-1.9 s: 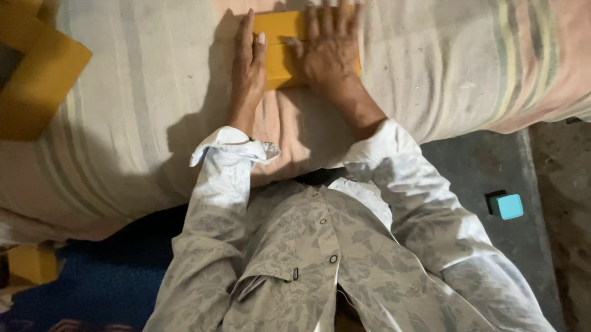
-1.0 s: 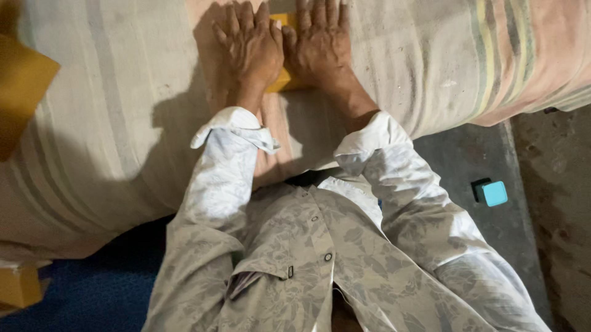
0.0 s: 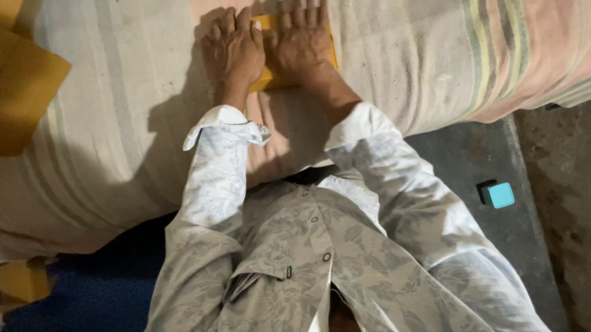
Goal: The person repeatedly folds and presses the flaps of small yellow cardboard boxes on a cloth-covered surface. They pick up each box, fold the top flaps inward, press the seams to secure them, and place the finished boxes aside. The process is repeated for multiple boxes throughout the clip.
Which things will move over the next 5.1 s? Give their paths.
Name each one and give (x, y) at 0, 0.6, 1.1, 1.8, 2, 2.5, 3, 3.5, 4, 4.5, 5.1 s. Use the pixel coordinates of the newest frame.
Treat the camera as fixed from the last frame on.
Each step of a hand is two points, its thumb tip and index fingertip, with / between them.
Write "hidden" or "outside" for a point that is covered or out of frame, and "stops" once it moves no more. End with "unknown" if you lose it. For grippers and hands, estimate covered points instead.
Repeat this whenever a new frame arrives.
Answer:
left hand: (253, 26)/(243, 8) (264, 19)/(252, 4) (245, 11)/(239, 15) (261, 9)/(257, 3) (264, 14)/(260, 11) (263, 32)/(262, 5) (272, 94)/(258, 37) (275, 87)/(258, 25) (275, 69)/(247, 30) (272, 31)/(236, 4) (262, 31)/(240, 9)
right hand: (269, 29)/outside (281, 22)/outside (282, 7)/outside (272, 13)/(282, 6) (262, 15)/(273, 8) (271, 36)/(280, 2) (282, 91)/(274, 21) (279, 91)/(284, 21) (285, 85)/(303, 19) (285, 43)/(312, 4) (288, 24)/(311, 3)

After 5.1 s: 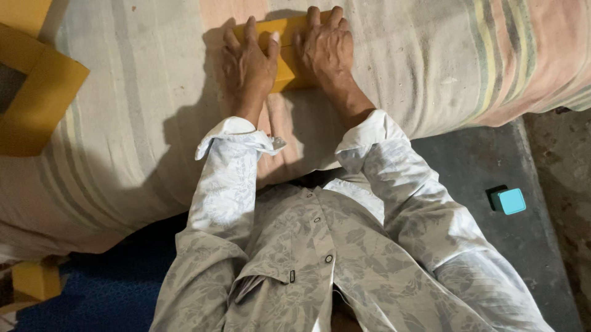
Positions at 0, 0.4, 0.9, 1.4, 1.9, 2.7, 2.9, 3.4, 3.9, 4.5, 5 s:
left hand: (270, 38)/(248, 17) (262, 44)/(250, 19) (266, 39)/(249, 17) (271, 44)/(250, 21) (269, 35)/(252, 21) (270, 40)/(260, 18) (270, 40)/(259, 18) (268, 39)/(260, 18) (265, 43)/(258, 19) (271, 39)/(259, 16) (262, 41)/(253, 17)
right hand: (295, 31)/(317, 11) (309, 32)/(316, 12) (295, 35)/(315, 15) (292, 39)/(313, 9) (286, 32)/(315, 3) (295, 40)/(301, 15) (298, 36)/(301, 13) (301, 34)/(300, 12) (279, 42)/(303, 9) (281, 33)/(302, 14) (271, 28)/outside

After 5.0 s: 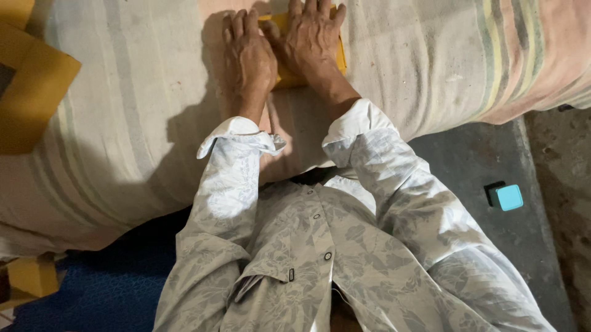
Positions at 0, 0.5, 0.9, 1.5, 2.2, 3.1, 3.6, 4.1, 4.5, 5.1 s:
small yellow cardboard box: (290, 50) (288, 48) (291, 49) (289, 48) (286, 45) (287, 46) (296, 41) (224, 21) hidden hidden
left hand: (261, 33)/(252, 7) (275, 28)/(257, 2) (283, 29)/(265, 1) (262, 29)/(254, 1) (253, 14)/(237, 3) (263, 26)/(223, 22) (265, 35)/(233, 12) (173, 37)/(140, 25) outside (275, 55)/(267, 54)
right hand: (271, 19)/outside (282, 24)/outside (291, 33)/(313, 0) (286, 38)/(305, 3) (260, 59)/(256, 12) (281, 51)/(320, 9) (291, 79)/(333, 29) (316, 76)/(336, 36) (311, 80)/(324, 45) (317, 58)/(325, 24)

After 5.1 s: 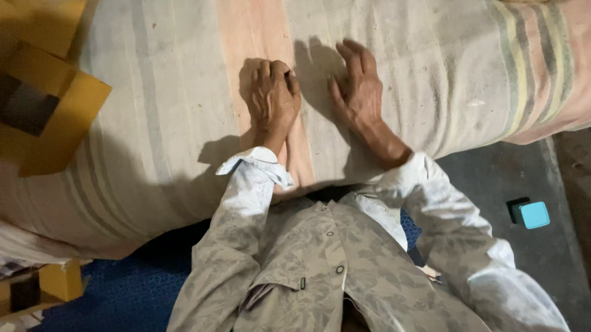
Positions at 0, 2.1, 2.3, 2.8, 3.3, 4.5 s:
small yellow cardboard box: hidden hidden outside outside (277, 52) (303, 68)
left hand: (292, 73)/(285, 71) outside outside outside (206, 102)/(212, 112) (224, 77)/(222, 36)
right hand: (334, 75)/(342, 43) (295, 18)/outside (291, 7)/outside outside unknown

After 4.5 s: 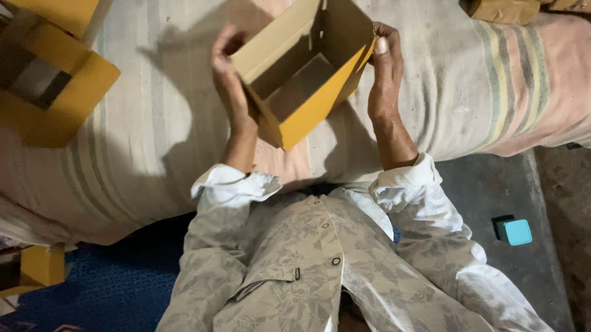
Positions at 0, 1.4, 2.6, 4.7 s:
left hand: (230, 70)/(230, 34) (281, 65)/(276, 48) (264, 40)/(246, 16) (265, 21)/(259, 26)
right hand: (387, 41)/(368, 32) (341, 37)/outside (330, 35)/(334, 7) (316, 40)/(331, 14)

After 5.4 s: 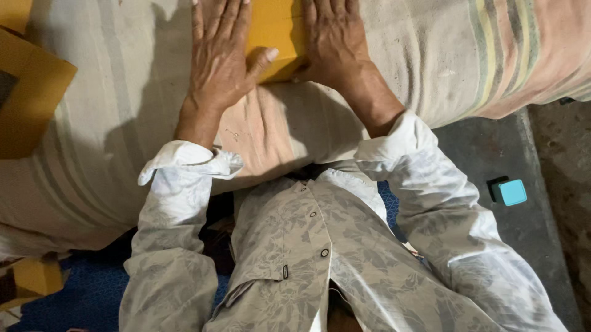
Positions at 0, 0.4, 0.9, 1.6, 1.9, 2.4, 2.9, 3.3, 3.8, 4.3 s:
small yellow cardboard box: (277, 37) (284, 35) (280, 31) (273, 2) (289, 27) (294, 46) (291, 41) (300, 41) (290, 48) (292, 48)
left hand: (272, 52)/outside (287, 69)/(260, 3) (241, 7)/(229, 1) (248, 39)/outside (237, 43)/(213, 7) (253, 52)/(243, 34) (268, 41)/outside (265, 54)/(249, 24) (255, 57)/(234, 30) (310, 12)/outside
right hand: (295, 78)/outside (298, 77)/outside outside (314, 30)/outside (323, 82)/(332, 19) (318, 65)/(314, 34) (329, 38)/outside (316, 30)/outside (268, 37)/(278, 2) (316, 21)/outside

